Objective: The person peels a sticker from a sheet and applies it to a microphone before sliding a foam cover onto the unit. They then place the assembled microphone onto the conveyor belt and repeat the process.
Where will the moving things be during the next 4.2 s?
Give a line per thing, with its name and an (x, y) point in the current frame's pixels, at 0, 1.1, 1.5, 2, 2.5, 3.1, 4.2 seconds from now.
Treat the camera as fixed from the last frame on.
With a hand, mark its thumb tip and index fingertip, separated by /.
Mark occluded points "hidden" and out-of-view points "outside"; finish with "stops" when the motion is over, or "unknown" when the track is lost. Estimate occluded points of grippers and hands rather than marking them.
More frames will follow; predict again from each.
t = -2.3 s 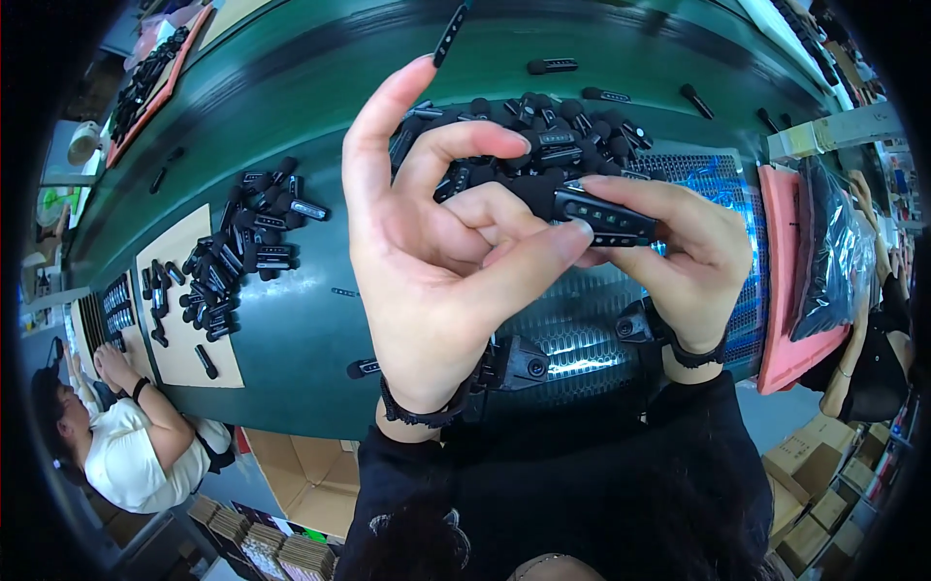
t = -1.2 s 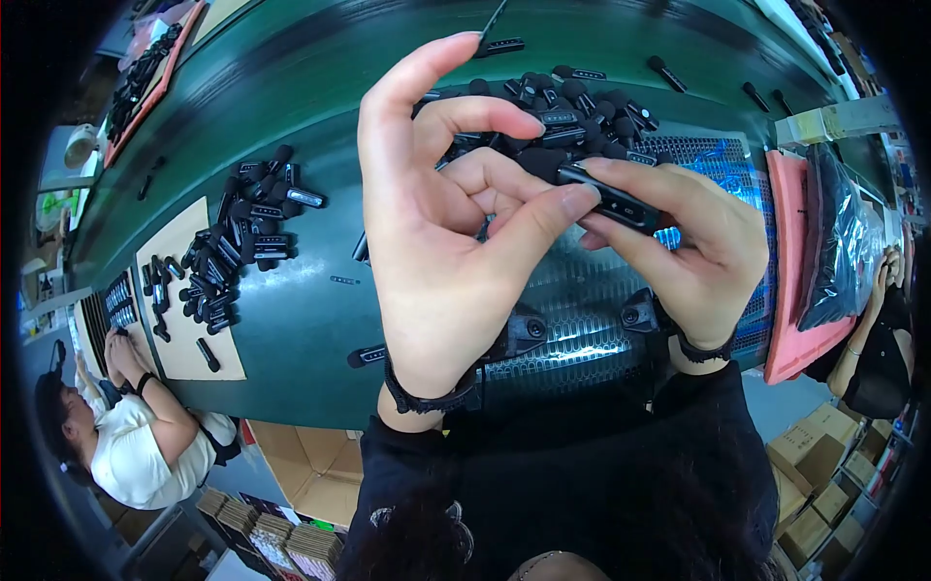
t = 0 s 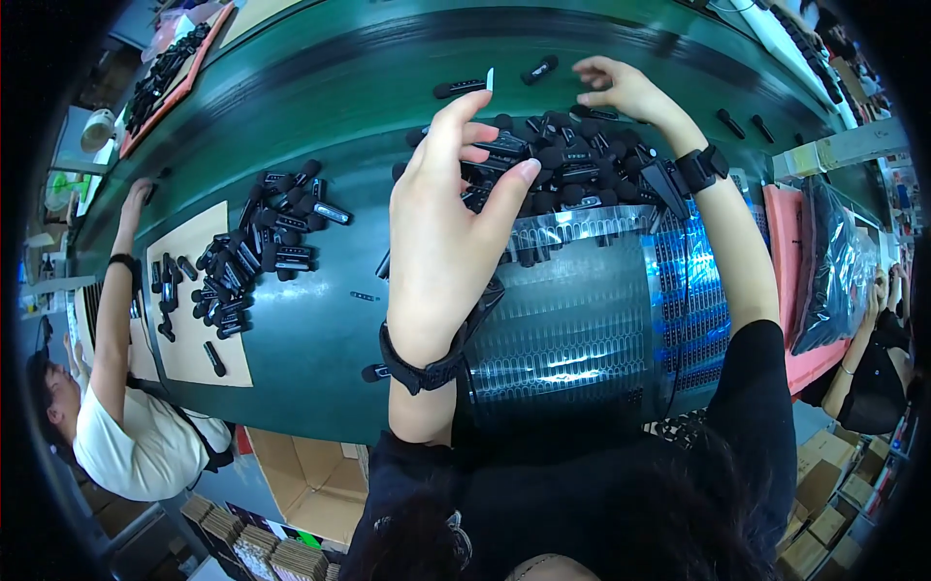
black microphone with foam cover: (594, 112) (583, 171) (583, 205) (574, 212) (575, 217) (501, 97) (429, 85)
black sticker strip: (490, 80) (498, 87) (520, 94) (546, 103) (551, 118) (412, 72) (485, 190)
black sticker strip: hidden (579, 217) (591, 223) (603, 230) (603, 228) hidden hidden
left hand: (522, 166)/(487, 98) (526, 231)/(441, 98) unknown
right hand: (576, 92)/(571, 64) (603, 192)/(594, 137) (593, 236)/(596, 183) (591, 247)/(596, 189) (594, 246)/(593, 195) (537, 84)/(517, 78) (563, 151)/(565, 103)

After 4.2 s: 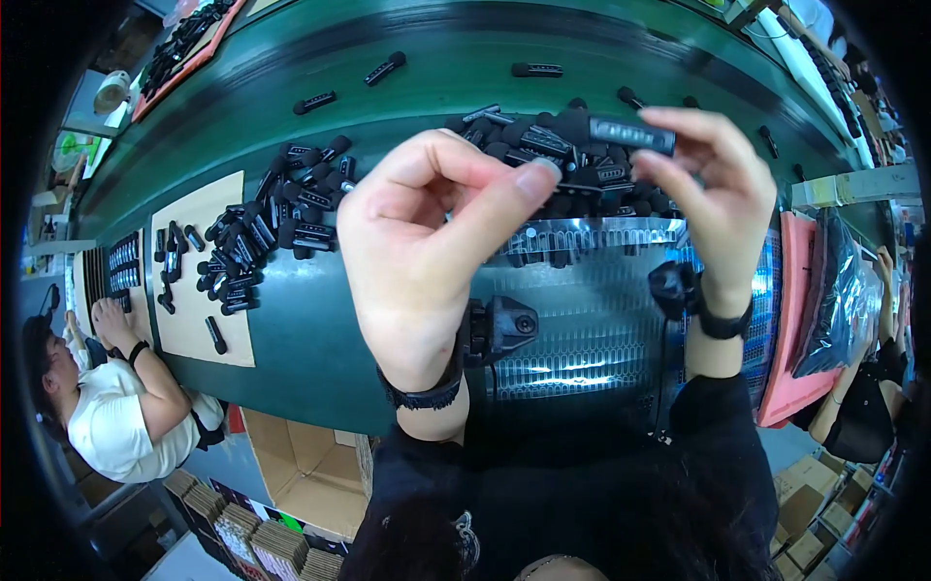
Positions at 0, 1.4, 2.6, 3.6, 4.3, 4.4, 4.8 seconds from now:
black microphone with foam cover: (617, 134) (645, 199) (339, 154) stops
black microphone with foam cover: (633, 99) (633, 99) (519, 85) hidden hidden hidden hidden
black microphone with foam cover: hidden (676, 106) hidden (460, 85) (528, 70) (516, 76) (647, 133)
black sticker strip: (579, 189) (656, 219) hidden hidden hidden hidden hidden
left hand: (545, 178)/(512, 188) (620, 199)/(595, 214) (479, 113)/(449, 84) (347, 125)/(367, 107) (320, 134)/(338, 116) (322, 137)/(340, 119) (276, 169)/(299, 142)
right hand: (632, 161)/(640, 114) (646, 235)/(667, 187) (533, 82)/(534, 46) (480, 112)/(490, 88) (540, 95)/(563, 86) (527, 96)/(552, 87) (644, 144)/(661, 132)

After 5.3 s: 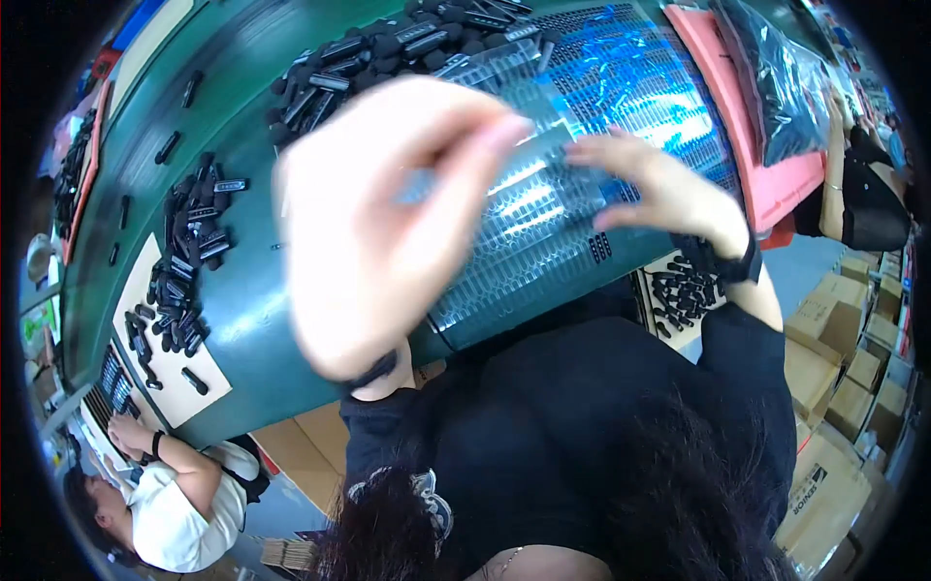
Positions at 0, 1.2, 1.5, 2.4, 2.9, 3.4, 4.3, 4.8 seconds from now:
black microphone with foam cover: hidden hidden hidden hidden hidden hidden (217, 80) (203, 127)
black sticker strip: hidden hidden hidden hidden hidden (531, 289) (148, 212) (127, 232)
left hand: (480, 122)/(494, 121) (604, 263)/(599, 247) (605, 277)/(597, 267) (574, 286)/(580, 274) (577, 304)/(581, 301) (523, 287)/(522, 270) (144, 232)/(121, 238) (126, 251)/(106, 261)
right hand: (602, 216)/(578, 155) (605, 280)/(573, 211) (616, 282)/(568, 211) (601, 276)/(556, 213) unknown

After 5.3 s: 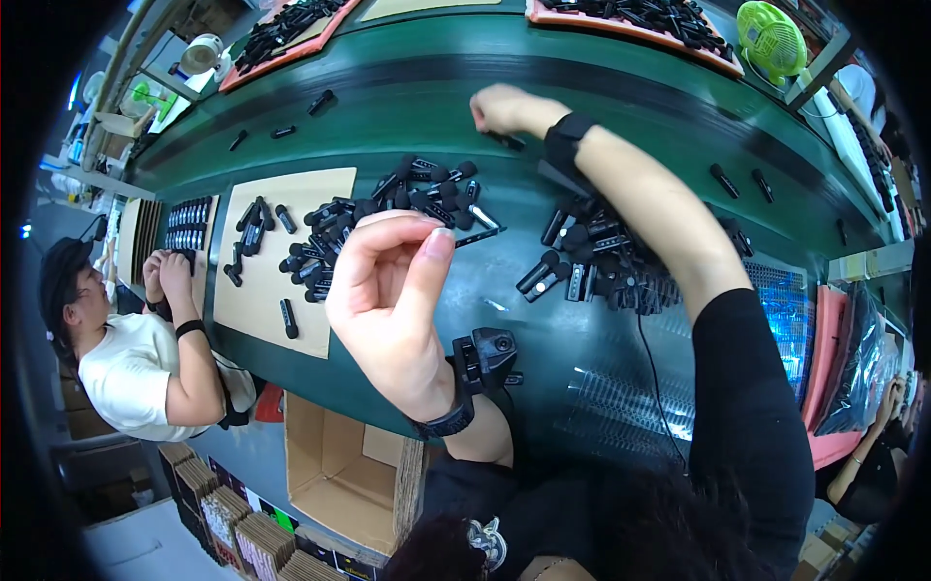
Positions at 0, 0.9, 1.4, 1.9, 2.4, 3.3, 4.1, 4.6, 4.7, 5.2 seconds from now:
black microphone with foam cover: (505, 139) (505, 139) (654, 134) (705, 288) (706, 299) (702, 297) (570, 178) (496, 131) stops
black microphone with foam cover: hidden hidden (698, 171) (698, 171) (698, 171) (698, 171) (698, 171) (683, 150) (736, 179) (793, 296)
black microphone with foam cover: hidden hidden hidden (692, 157) (692, 157) (692, 157) (692, 157) (670, 144) (692, 150) (762, 256)
black sticker strip: (479, 237) (493, 249) (623, 278) (727, 308) (725, 316) (719, 309) hidden hidden hidden hidden
left hand: (447, 242)/(423, 230) (456, 250)/(435, 235) (559, 247)/(536, 210) (691, 308)/(676, 239) (697, 315)/(683, 239) (690, 289)/(691, 268) (519, 113)/(510, 103) (592, 149)/(583, 133) (626, 168)/(615, 148) (675, 225)/(671, 207)
right hand: (482, 135)/(486, 129) (525, 135)/(563, 131) (649, 123)/(665, 117) (701, 315)/(718, 274) (705, 332)/(730, 286) (716, 318)/(727, 284) (627, 129)/(649, 124) (628, 144)/(642, 148) (647, 156)/(658, 161) (704, 230)/(711, 227)

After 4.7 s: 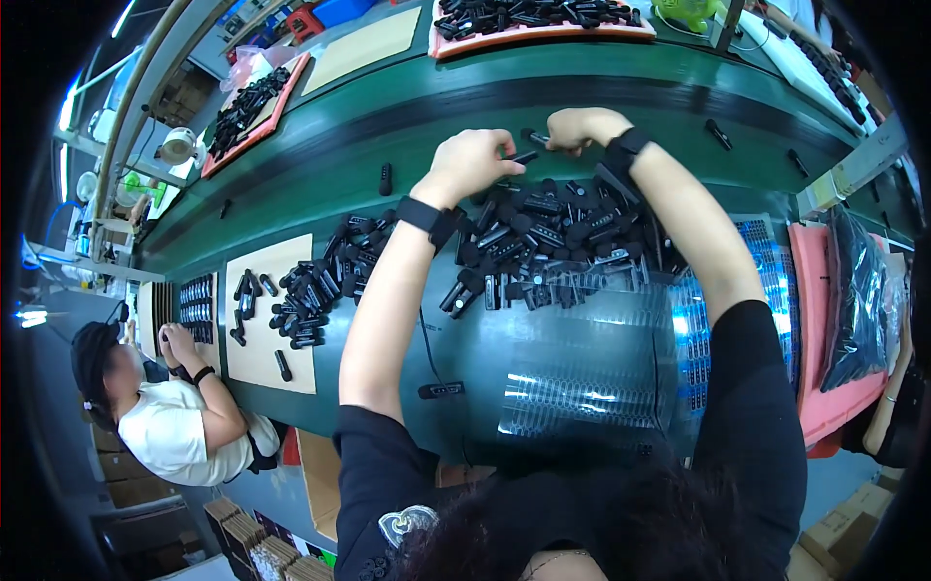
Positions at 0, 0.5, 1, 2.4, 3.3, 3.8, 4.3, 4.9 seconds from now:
black microphone with foam cover: (522, 157) (601, 249) hidden hidden hidden hidden hidden hidden
black microphone with foam cover: (537, 138) (618, 216) (665, 269) hidden hidden hidden hidden hidden
black sticker strip: hidden (643, 448) (643, 448) hidden (603, 428) (611, 414) (654, 406) (660, 508)
black sticker strip: hidden (649, 449) (649, 449) hidden (601, 442) (609, 427) (619, 407) (655, 494)
clear sticker backing sheet: (585, 356) (585, 356) (585, 356) (606, 372) (608, 407) (567, 376) stops
left hand: (517, 173)/(504, 159) (567, 213)/(556, 197) (617, 389)/(618, 357) (652, 504)/(669, 480) (593, 436)/(603, 423) (597, 418)/(606, 393) (625, 425)/(632, 430) (640, 489)/(656, 481)
right hand: (552, 152)/(567, 153) (616, 205)/(628, 201) (646, 213)/(646, 197) (662, 491)/(661, 492) (699, 461)/(688, 463) (653, 456)/(654, 411) (642, 422)/(621, 369) (662, 509)/(660, 538)

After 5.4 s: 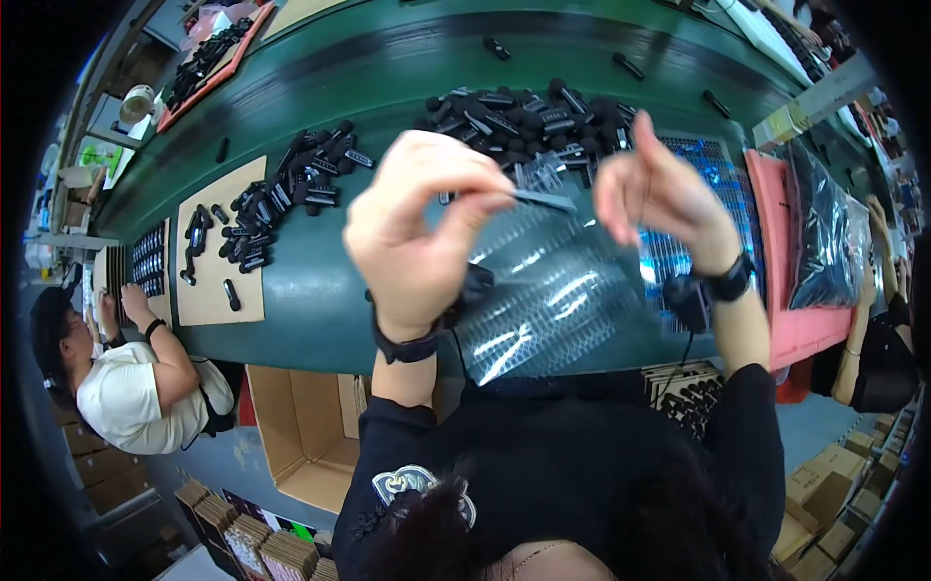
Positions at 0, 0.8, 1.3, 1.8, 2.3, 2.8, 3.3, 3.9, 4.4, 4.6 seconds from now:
black microphone with foam cover: hidden (453, 18) (518, 151) (554, 138) (521, 137) (530, 148) (531, 148) (528, 147) (509, 133) (497, 132)
black sticker strip: (543, 200) (311, 46) (380, 31) (422, 32) (442, 36) (452, 38) (459, 29) (453, 27) (469, 31) (472, 42)
black sticker strip: (560, 264) (398, 121) (486, 119) (513, 118) (524, 132) (540, 150) (542, 150) (545, 154) (529, 135) hidden
left hand: (508, 198)/(500, 186) (378, 132)/(300, 78) (448, 131)/(371, 53) (480, 131)/(414, 53) (496, 141)/(435, 56) (507, 146)/(444, 57) (514, 148)/(448, 57) (513, 146)/(450, 56) (512, 140)/(467, 57) (497, 135)/(455, 58)
right hand: (634, 118)/(602, 221) (453, 16)/(453, 15) (526, 98)/(509, 115) (548, 101)/(527, 119) (535, 169)/(516, 124) (541, 175)/(521, 133) (544, 170)/(521, 130) (541, 170)/(523, 129) (533, 152)/(511, 121) (532, 135)/(502, 116)

